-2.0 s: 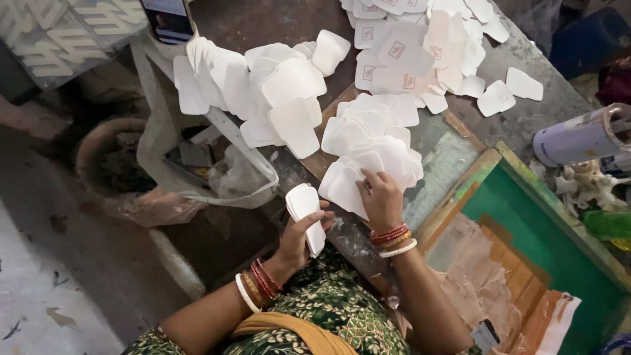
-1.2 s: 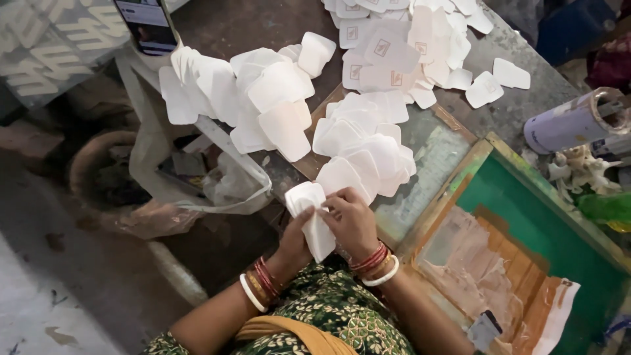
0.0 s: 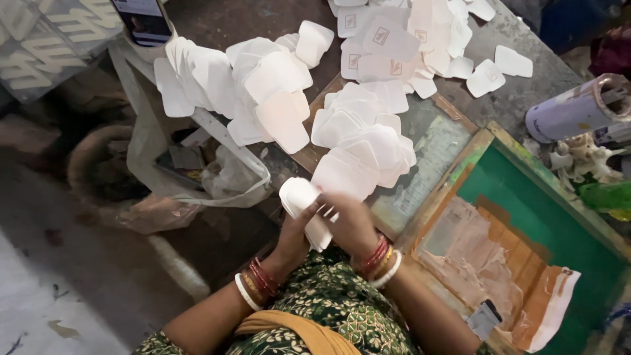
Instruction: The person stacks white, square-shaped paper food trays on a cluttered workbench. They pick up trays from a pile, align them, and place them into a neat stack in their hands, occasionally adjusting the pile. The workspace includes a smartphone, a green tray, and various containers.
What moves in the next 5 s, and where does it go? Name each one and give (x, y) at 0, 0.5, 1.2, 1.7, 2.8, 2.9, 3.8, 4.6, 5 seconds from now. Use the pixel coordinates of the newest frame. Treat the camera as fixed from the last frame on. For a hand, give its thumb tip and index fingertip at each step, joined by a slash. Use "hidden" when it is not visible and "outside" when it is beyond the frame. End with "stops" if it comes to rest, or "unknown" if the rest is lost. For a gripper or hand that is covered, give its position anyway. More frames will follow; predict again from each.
white paper piece: hidden hidden hidden hidden hidden hidden hidden (340, 172) (336, 187)
left hand: (314, 206)/(319, 190) (306, 205)/(310, 194) (312, 206)/(316, 194) (308, 198)/(319, 193) (304, 202)/(314, 194) (306, 202)/(315, 194) (307, 200)/(315, 192) (299, 198)/(306, 191) (306, 202)/(314, 193)
right hand: (322, 205)/(327, 200) (342, 191)/(341, 187) (339, 192)/(339, 184) (312, 220)/(310, 212) (342, 193)/(340, 187) (337, 199)/(339, 186) (319, 209)/(319, 199) (329, 198)/(331, 177) (341, 203)/(338, 198)

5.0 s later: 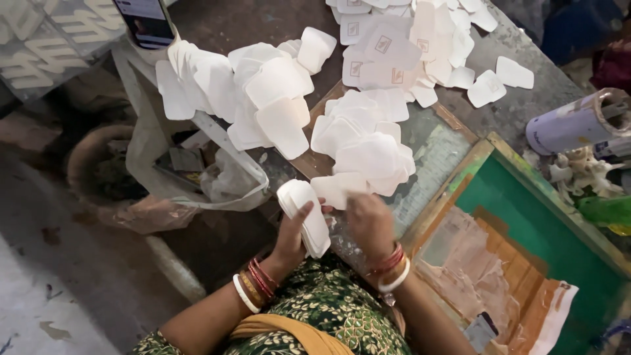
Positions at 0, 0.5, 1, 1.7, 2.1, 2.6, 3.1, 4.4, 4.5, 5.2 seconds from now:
stack of white paper pieces: (304, 216) (298, 216) (301, 209) (334, 214) (337, 214) (340, 209) (328, 213) stops
left hand: (309, 203)/(317, 195) (295, 201)/(314, 199) (300, 196)/(319, 193) (339, 206)/(354, 196) (342, 206)/(356, 199) (343, 206)/(356, 200) (336, 206)/(345, 197) (333, 209)/(348, 205) stops
right hand: (344, 206)/(341, 200) (331, 190)/(328, 180) (365, 145)/(372, 129) (384, 211)/(384, 202) (379, 216)/(384, 205) (353, 230)/(350, 221) (404, 205)/(411, 202) (358, 211)/(357, 206) (346, 216)/(342, 213) (373, 196)/(358, 182)

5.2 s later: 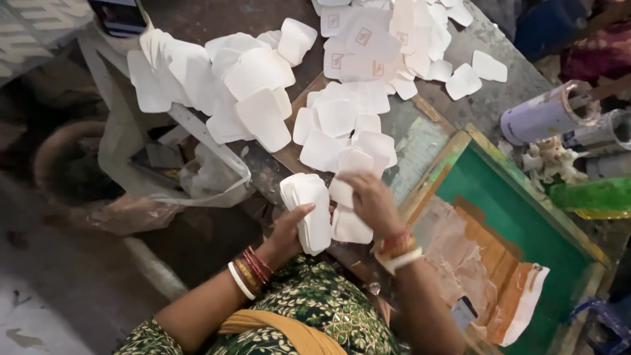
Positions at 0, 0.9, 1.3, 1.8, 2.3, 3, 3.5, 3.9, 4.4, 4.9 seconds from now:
stack of white paper pieces: (307, 210) (302, 210) (306, 210) (308, 210) (303, 206) (294, 205) (287, 201) (287, 203) (293, 203) (303, 205)
white paper piece: (322, 152) (322, 152) (322, 152) (322, 152) (322, 152) (326, 150) (320, 170) (322, 172) (318, 170) hidden
left hand: (311, 206)/(329, 201) (301, 201)/(320, 196) (306, 199)/(323, 194) (310, 202)/(324, 194) (300, 196)/(321, 190) (283, 192)/(308, 182) (278, 189)/(301, 183) (278, 193)/(298, 181) (287, 193)/(306, 183) (293, 199)/(309, 191)
right hand: (355, 191)/(339, 177) (367, 178)/(354, 170) (362, 194)/(373, 180) (350, 207)/(355, 201) (350, 197)/(368, 183) (337, 169)/(337, 157) (343, 170)/(342, 167) (327, 178)/(337, 161) (329, 172)/(336, 166) (369, 169)/(380, 154)

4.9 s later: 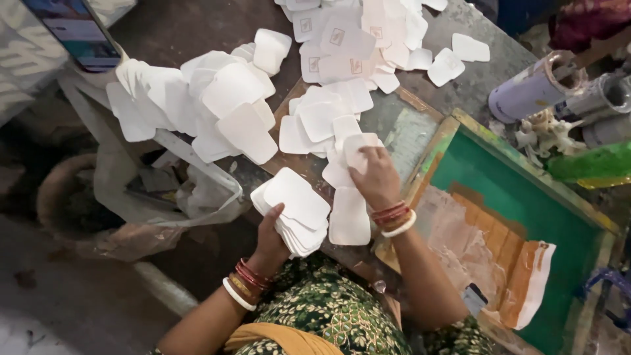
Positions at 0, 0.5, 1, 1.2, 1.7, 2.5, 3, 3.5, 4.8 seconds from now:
stack of white paper pieces: (293, 210) (293, 207) (298, 210) (299, 205) (301, 210) (300, 202) (295, 200) (286, 201) (276, 198)
white paper piece: hidden hidden (344, 146) (322, 186) (329, 204) (327, 193) (314, 198) hidden hidden
left hand: (281, 206)/(298, 195) (284, 205)/(299, 192) (291, 206)/(306, 193) (297, 205)/(305, 189) (304, 211)/(305, 185) (307, 206)/(297, 179) (295, 199)/(292, 175) (280, 197)/(294, 184) (267, 193)/(285, 180)
right hand: (352, 166)/(361, 149) (332, 190)/(323, 176) (354, 153)/(365, 135) (329, 187)/(345, 184) (333, 194)/(325, 178) (326, 188)/(338, 181) (327, 209)/(318, 194) (346, 147)/(367, 133) (350, 204)/(351, 195)

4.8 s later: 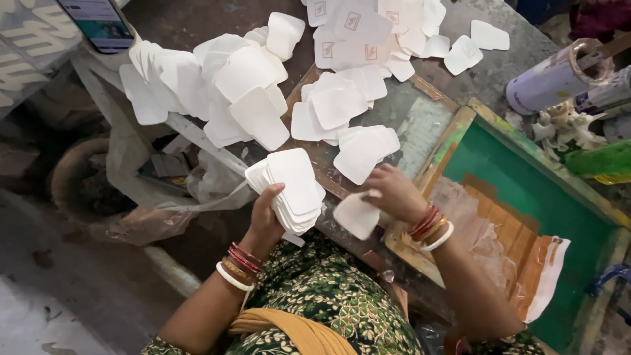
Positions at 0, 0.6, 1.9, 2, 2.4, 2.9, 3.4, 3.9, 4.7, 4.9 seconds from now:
stack of white paper pieces: (289, 189) (302, 194) (297, 194) (297, 192) (303, 194) (307, 191) (300, 191) (296, 191) (305, 190) (305, 191)
white paper piece: hidden hidden hidden hidden hidden hidden (357, 164) (342, 168) (349, 171) (348, 173)
left hand: (280, 184)/(298, 172) (296, 190)/(313, 177) (293, 192)/(306, 178) (294, 191)/(305, 173) (292, 191)/(311, 179) (300, 188)/(316, 177) (282, 184)/(301, 174) (283, 183)/(302, 173) (291, 185)/(310, 177) (291, 185)/(311, 176)
right hand: (363, 199)/(363, 190) (360, 179)/(360, 163) (364, 164)/(365, 156) (371, 160)/(375, 152) (363, 154)/(364, 148) (361, 161)/(373, 159) (380, 155)/(352, 144) (354, 187)/(353, 178) (350, 171)/(367, 160) (352, 170)/(364, 165)

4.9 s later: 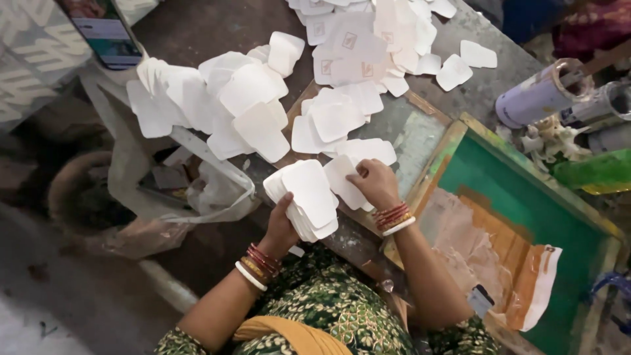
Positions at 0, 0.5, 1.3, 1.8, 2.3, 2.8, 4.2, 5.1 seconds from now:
stack of white paper pieces: (304, 198) (302, 197) (306, 200) (307, 199) (304, 198) (308, 200) (333, 189) (347, 173)
white paper piece: (373, 151) (373, 151) (373, 151) (373, 151) (371, 165) (383, 148) hidden hidden
left hand: (290, 193)/(309, 184) (290, 192)/(309, 183) (291, 196)/(309, 187) (295, 197)/(312, 186) (289, 194)/(308, 184) (294, 198)/(311, 189) (326, 190)/(330, 170) (338, 193)/(354, 150)
right hand: (349, 177)/(360, 173) (353, 195)/(351, 186) (339, 197)/(339, 186) (347, 183)/(360, 173) (370, 195)/(364, 177) (391, 139)/(390, 129) (345, 194)/(339, 181) (350, 189)/(362, 142)

